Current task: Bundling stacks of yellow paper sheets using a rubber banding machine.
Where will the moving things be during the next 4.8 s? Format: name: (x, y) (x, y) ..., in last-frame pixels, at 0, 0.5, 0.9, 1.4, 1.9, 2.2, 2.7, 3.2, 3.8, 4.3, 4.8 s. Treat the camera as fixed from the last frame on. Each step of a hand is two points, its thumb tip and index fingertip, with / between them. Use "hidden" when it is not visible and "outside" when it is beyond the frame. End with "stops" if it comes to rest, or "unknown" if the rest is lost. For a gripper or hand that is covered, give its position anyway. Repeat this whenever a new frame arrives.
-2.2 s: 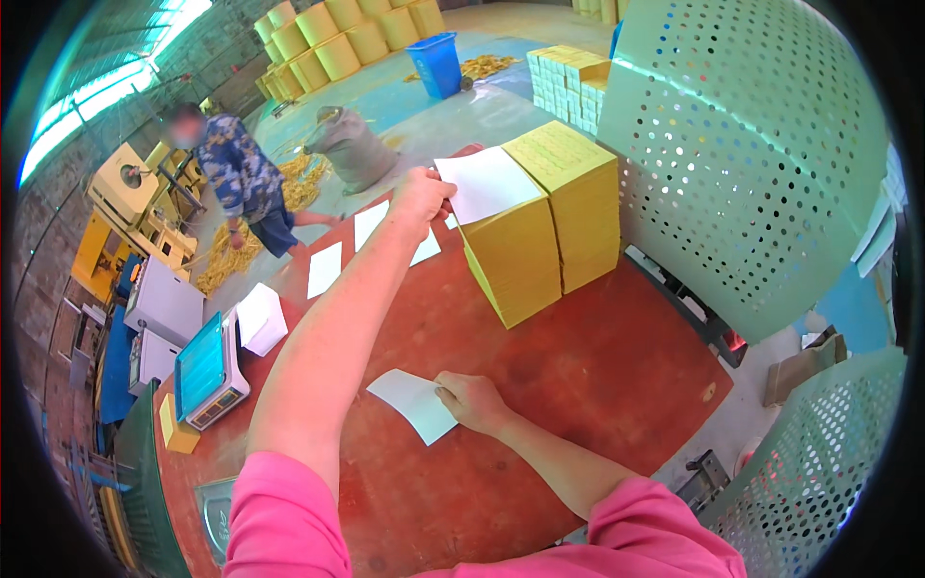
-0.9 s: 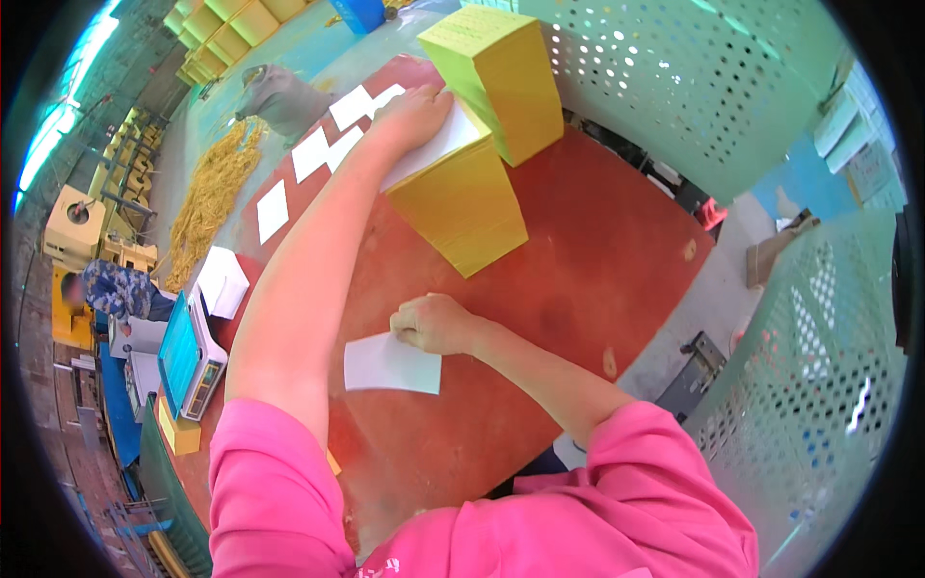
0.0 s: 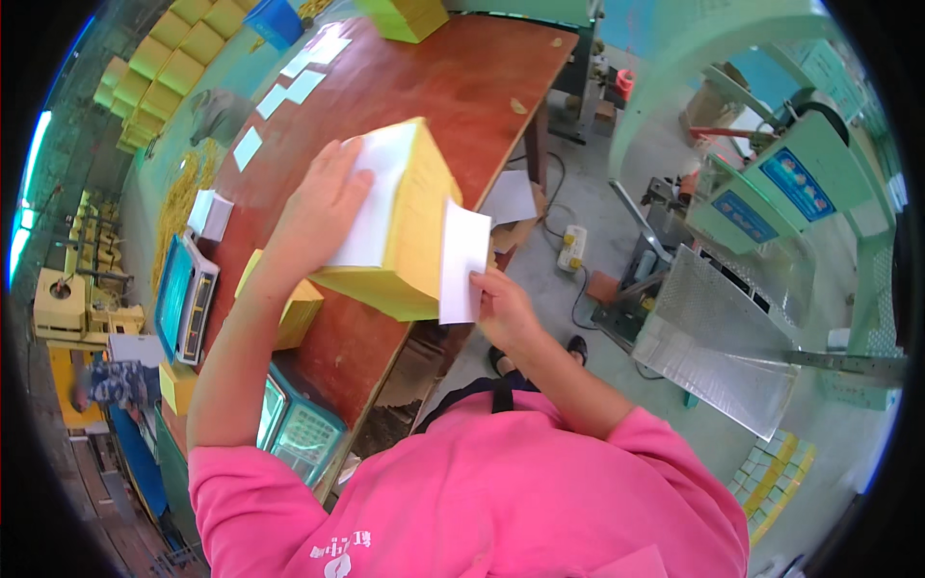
stack of yellow paper: (397, 224) (620, 310) (701, 341) (708, 343) (714, 345) (715, 340) (737, 345) (719, 344) (717, 349) (730, 353) (728, 350)
white paper sheet: (364, 198) hidden hidden hidden hidden hidden hidden hidden hidden (714, 300) hidden
white paper sheet: (462, 262) (702, 358) (767, 384) (756, 368) (758, 370) (761, 365) (775, 368) (774, 360) hidden hidden hidden
left hand: (359, 182)/(352, 148) (604, 297)/(597, 269) (690, 327)/(690, 309) (697, 305)/(698, 305) (711, 308)/(709, 306) (715, 305)/(709, 307) unknown
right hand: (472, 278)/(458, 266) (724, 369)/(715, 351) (781, 392)/(774, 379) (758, 373)/(750, 367) (756, 381)/(760, 364) (762, 372)/(764, 357) (784, 369)/(771, 355) (778, 373)/(770, 364) (778, 363)/(764, 356) (773, 372)/(765, 364) (773, 373)/(766, 362)

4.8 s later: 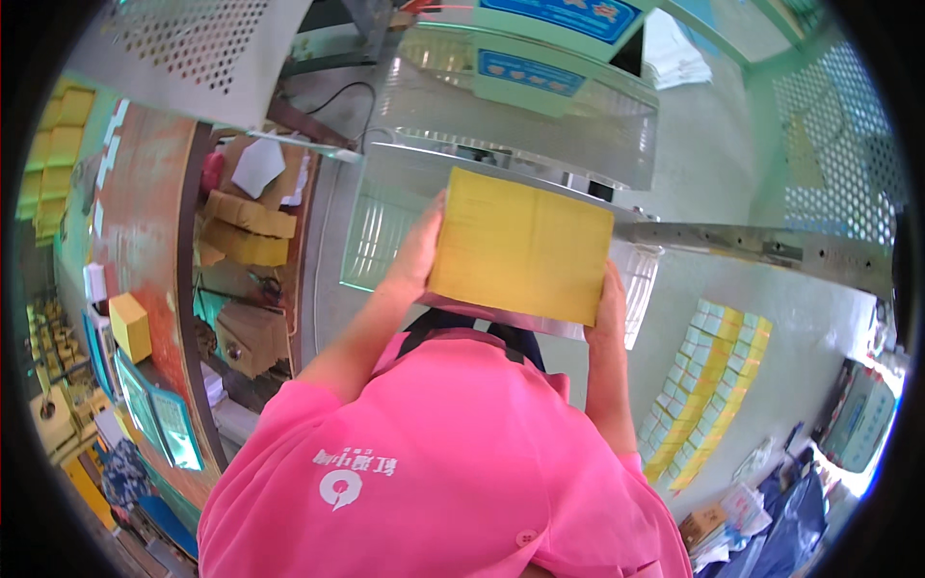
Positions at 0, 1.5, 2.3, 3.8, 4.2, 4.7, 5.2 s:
stack of yellow paper: (522, 246) (602, 217) (608, 220) (530, 249) (536, 253) (550, 257) (543, 257)
left hand: (442, 202)/(467, 195) (502, 206)/(516, 187) (498, 202)/(515, 197) (430, 219)/(446, 224) (443, 229)/(465, 219) (463, 203)/(468, 181) (448, 205)/(458, 191)
right hand: (606, 266)/(597, 251) (605, 239)/(623, 182) (515, 209)/(523, 165) (616, 258)/(605, 248) (622, 261)/(612, 237) (632, 268)/(622, 240) (629, 267)/(620, 240)

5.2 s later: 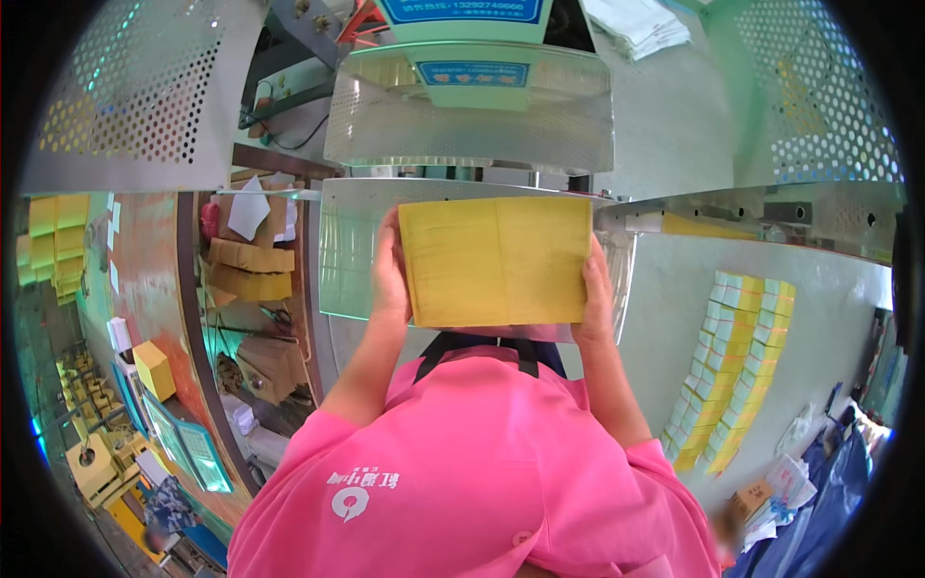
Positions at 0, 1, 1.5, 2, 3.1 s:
stack of yellow paper: (496, 262) (508, 173) (517, 173) (526, 170) (492, 215)
left hand: (393, 227)/(406, 210) (416, 163)/(439, 151) (434, 171)/(455, 162) (451, 162)/(466, 149) (413, 215)/(440, 205)
right hand: (592, 258)/(583, 229) (594, 177)/(582, 155) (600, 174)/(584, 156) (594, 184)/(585, 159) (550, 226)/(561, 195)

